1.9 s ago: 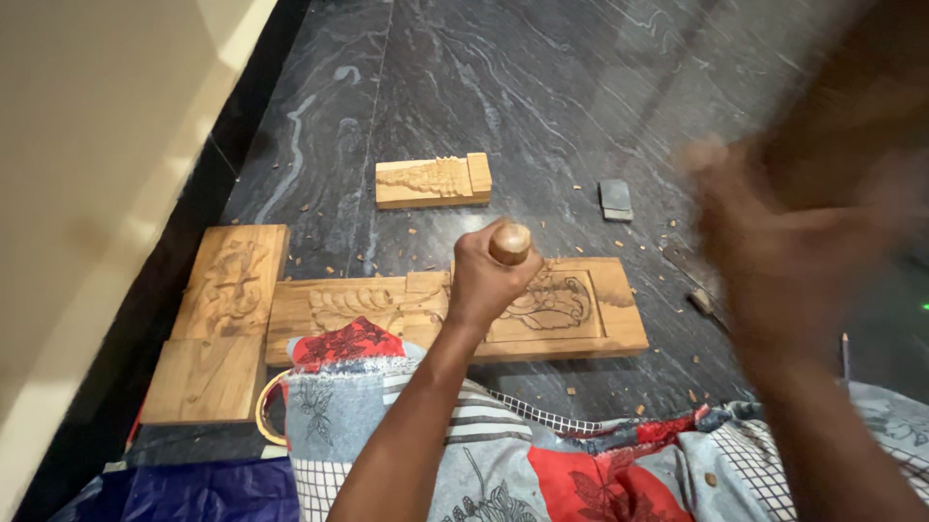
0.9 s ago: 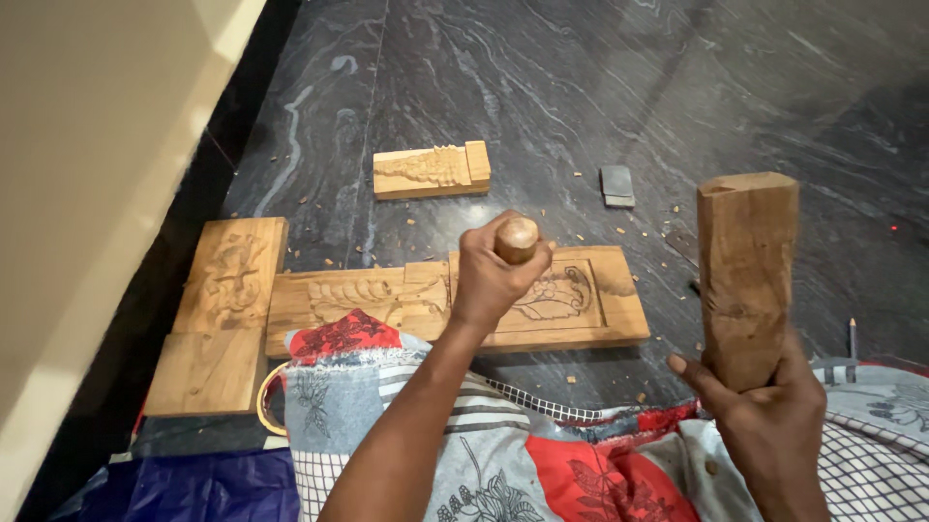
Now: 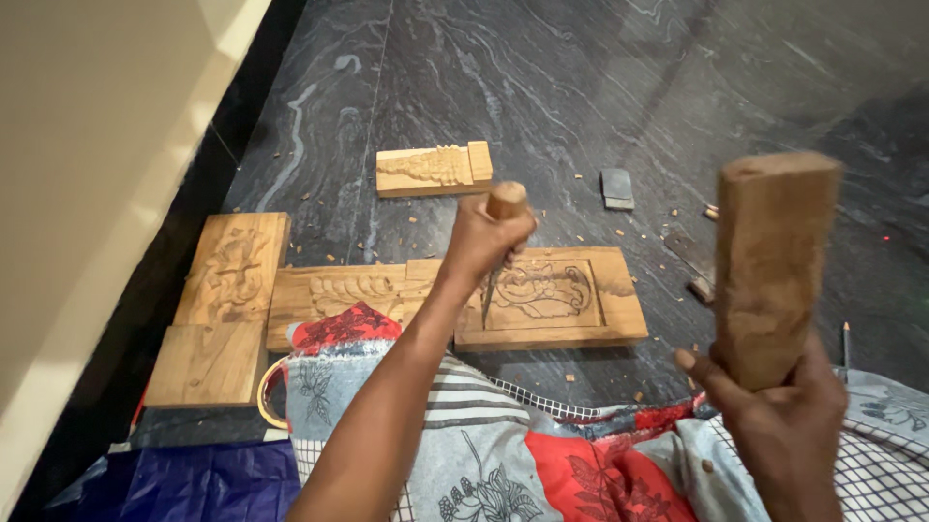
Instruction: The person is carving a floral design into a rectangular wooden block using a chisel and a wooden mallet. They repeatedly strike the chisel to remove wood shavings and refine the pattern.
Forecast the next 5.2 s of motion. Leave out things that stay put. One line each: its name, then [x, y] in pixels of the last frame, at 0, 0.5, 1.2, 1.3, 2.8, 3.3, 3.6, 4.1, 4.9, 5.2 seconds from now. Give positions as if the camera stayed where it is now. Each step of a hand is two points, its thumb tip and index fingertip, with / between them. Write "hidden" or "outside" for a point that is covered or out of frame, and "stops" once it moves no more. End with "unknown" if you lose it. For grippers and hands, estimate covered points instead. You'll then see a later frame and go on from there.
wooden-handled chisel: [499, 246] [504, 259] [487, 259] [490, 260] [572, 284] [563, 273] [560, 271] [557, 265] [564, 280] [556, 273]
wooden block mallet: [769, 278] [824, 107] [884, 213] [892, 242] [782, 314] [792, 297] [803, 293] [719, 251] [742, 265] [661, 276]
left hand: [531, 219]/[527, 219] [535, 258]/[533, 256] [518, 244]/[517, 246] [519, 251]/[519, 251] [629, 280]/[610, 259] [618, 269]/[594, 252] [614, 265]/[592, 250] [605, 246]/[585, 242] [610, 269]/[596, 265] [603, 261]/[589, 255]
right hand: [693, 355]/[740, 320] [684, 185]/[730, 181] [748, 279]/[785, 285] [764, 266]/[786, 288] [721, 352]/[728, 362] [714, 349]/[742, 361] [718, 327]/[753, 341] [649, 321]/[689, 291] [683, 327]/[724, 307] [654, 333]/[696, 308]

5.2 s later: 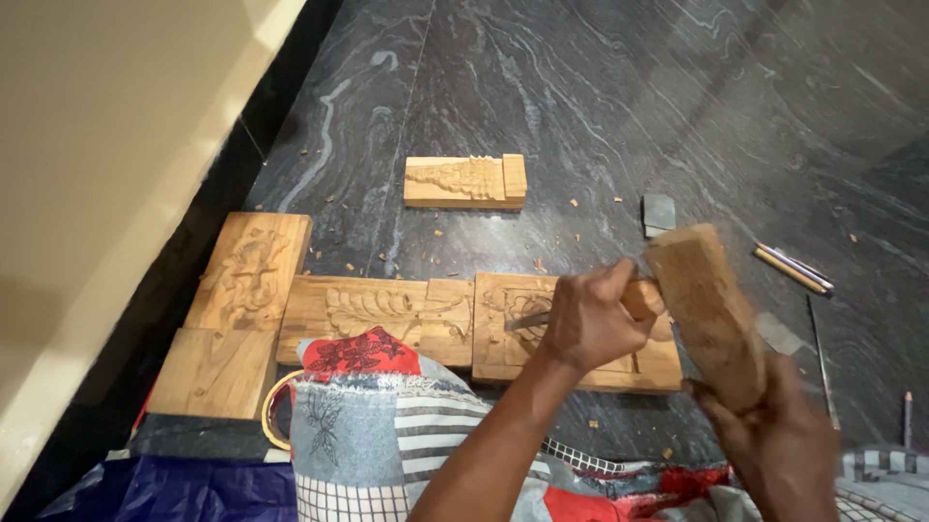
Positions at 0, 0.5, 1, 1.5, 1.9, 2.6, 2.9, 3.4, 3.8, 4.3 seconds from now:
wooden-handled chisel: [592, 309] [476, 224] [494, 256] [503, 229] [473, 322] [440, 333] [434, 269] [422, 274] [431, 278] [578, 229]
wooden block mallet: [711, 322] [736, 329] [723, 327] [722, 339] [701, 327] [642, 274] [648, 323] [627, 351] [628, 351] [719, 366]
wooden block with framed floral outline: [575, 332] [575, 332] [575, 332] [575, 332] [578, 329] [573, 327] [554, 329] [542, 335] [546, 334] [565, 331]
left hand: [647, 301]/[632, 293] [495, 195]/[484, 183] [508, 195]/[504, 201] [543, 185]/[530, 180] [546, 317]/[539, 310] [496, 339]/[502, 342] [494, 276]/[491, 271] [489, 260]/[489, 244] [494, 276]/[493, 258] [643, 221]/[639, 163]
right hand: [699, 386]/[750, 363] [696, 388]/[738, 371] [677, 376]/[683, 372] [676, 382]/[690, 381] [667, 378]/[696, 363] [632, 326]/[663, 305] [624, 371]/[658, 366] [601, 401]/[627, 392] [603, 403]/[624, 388] [676, 418]/[695, 425]

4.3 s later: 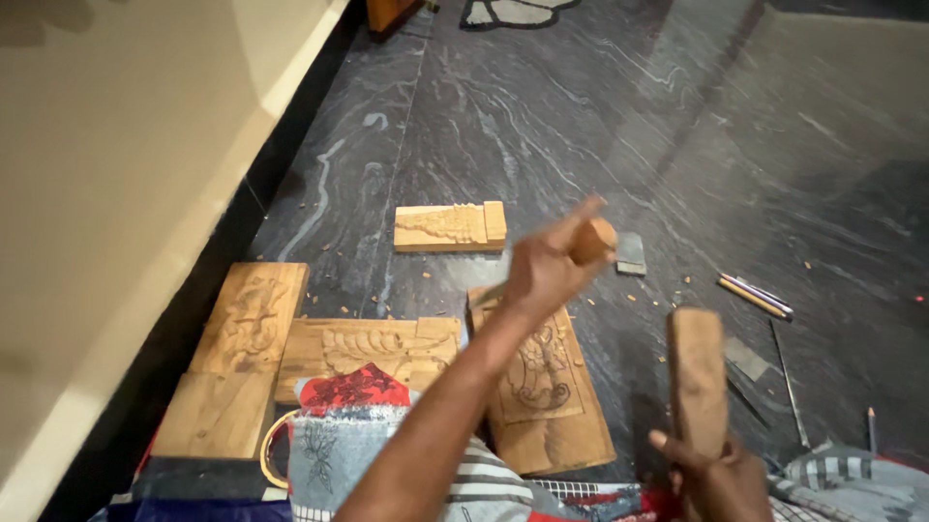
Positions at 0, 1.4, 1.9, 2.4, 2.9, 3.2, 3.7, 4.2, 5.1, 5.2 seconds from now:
wooden-handled chisel: [552, 262] [609, 354] [674, 373] [739, 409] [837, 419] [860, 447] [781, 450] [732, 394] [697, 407] [699, 406]
wooden block mallet: [698, 389] [619, 306] [614, 312] [668, 330] [688, 335] [703, 334] [712, 352] [684, 335] [865, 399] [867, 398]
left hand: [609, 254]/[600, 202] [651, 366]/[682, 296] [731, 385]/[761, 321] [810, 425]/[847, 357] outside outside [859, 459]/[872, 390] [801, 416]/[810, 342] [771, 398]/[745, 388] [769, 401]/[746, 388]
right hand: [660, 441]/[681, 448] [608, 373]/[622, 357] [660, 375]/[640, 349] [732, 394]/[710, 349] [817, 398]/[811, 385] [793, 374]/[786, 360] [766, 393]/[757, 373] [689, 417]/[676, 393] [804, 452]/[819, 449] [805, 454]/[822, 447]

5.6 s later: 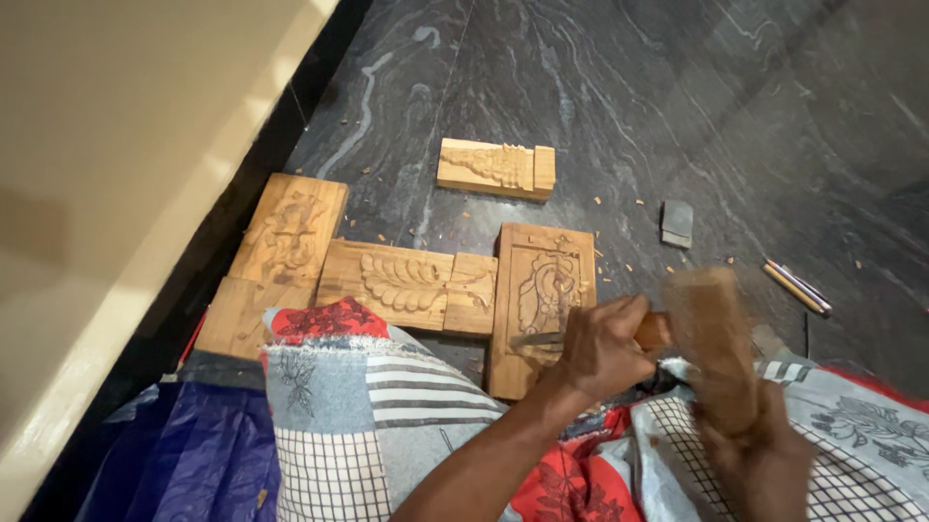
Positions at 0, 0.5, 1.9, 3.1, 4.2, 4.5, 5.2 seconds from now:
wooden-handled chisel: [598, 335] [613, 337] [603, 322] [605, 297] [607, 317] [604, 313] [602, 309]
wooden block mallet: [714, 355] [821, 357] [837, 319] [855, 349] [799, 328] [788, 327] [711, 313]
left hand: [657, 332]/[639, 324] [672, 330]/[654, 338] [656, 309]/[636, 310] [657, 276]/[645, 276] [666, 311]/[650, 307] [653, 303]/[642, 302] [656, 304]/[644, 297]
right hand: [728, 412]/[772, 377] [725, 400]/[771, 389] [710, 375]/[746, 368] [765, 390]/[804, 387] [715, 375]/[757, 359] [710, 378]/[749, 352] [709, 378]/[742, 354]

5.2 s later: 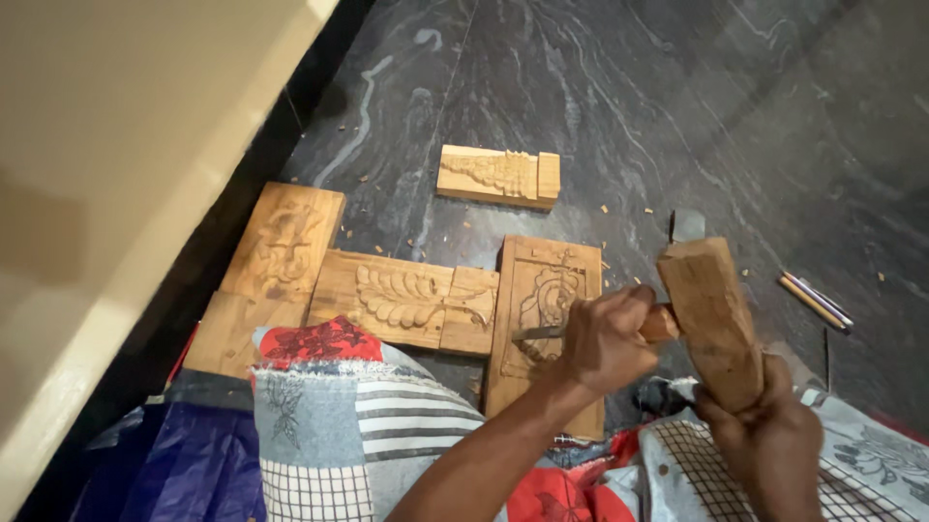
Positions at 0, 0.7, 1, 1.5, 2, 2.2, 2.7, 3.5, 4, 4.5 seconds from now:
wooden-handled chisel: [602, 328] [615, 333] [606, 317] [603, 322] [599, 315] [603, 316] [602, 305] [618, 306] [616, 308] [610, 305]
wooden block mallet: [714, 329] [826, 337] [816, 329] [903, 399] [865, 334] [829, 319] [813, 317] [841, 320] [833, 318] [833, 319]
left hand: [657, 323]/[646, 316] [676, 325]/[652, 333] [660, 302]/[649, 304] [665, 318]/[647, 314] [648, 302]/[642, 303] [646, 298]/[644, 303] [656, 300]/[645, 281] [679, 302]/[662, 294] [680, 300]/[658, 297] [672, 300]/[652, 294]
right hand: [713, 397]/[747, 372] [734, 382]/[773, 371] [729, 380]/[777, 360] [833, 365]/[826, 387] [746, 348]/[797, 353] [721, 362]/[765, 345] [738, 368]/[772, 363] [744, 360]/[774, 366] [741, 359]/[772, 363] [739, 360]/[768, 369]

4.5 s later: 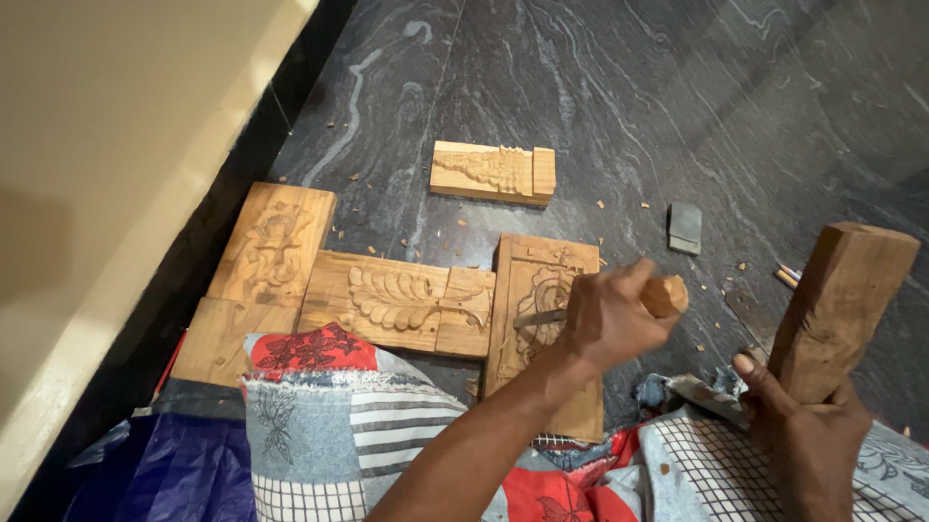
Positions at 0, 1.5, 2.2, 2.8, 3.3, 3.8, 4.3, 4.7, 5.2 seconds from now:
wooden-handled chisel: [610, 306] [611, 317] [595, 273] [594, 256] [605, 305] [601, 297] [599, 308] [598, 290] [605, 281]
wooden block mallet: [839, 319] [840, 321] [819, 320] hidden hidden [895, 352] [755, 308] [814, 306] [910, 345]
left hand: [674, 301]/[653, 294] [682, 311]/[657, 307] [658, 248]/[633, 242] [643, 233]/[627, 217] [666, 305]/[649, 299] [642, 291]/[645, 279] [657, 295]/[638, 295] [661, 279]/[642, 274] [660, 275]/[646, 262]
right hand: [742, 361]/[771, 370] [740, 362]/[780, 367] [731, 369]/[769, 357] [854, 351]/[900, 355] [865, 369]/[883, 378] [781, 336]/[807, 343] [702, 360]/[744, 343] [732, 359]/[778, 346] [809, 330]/[819, 341]

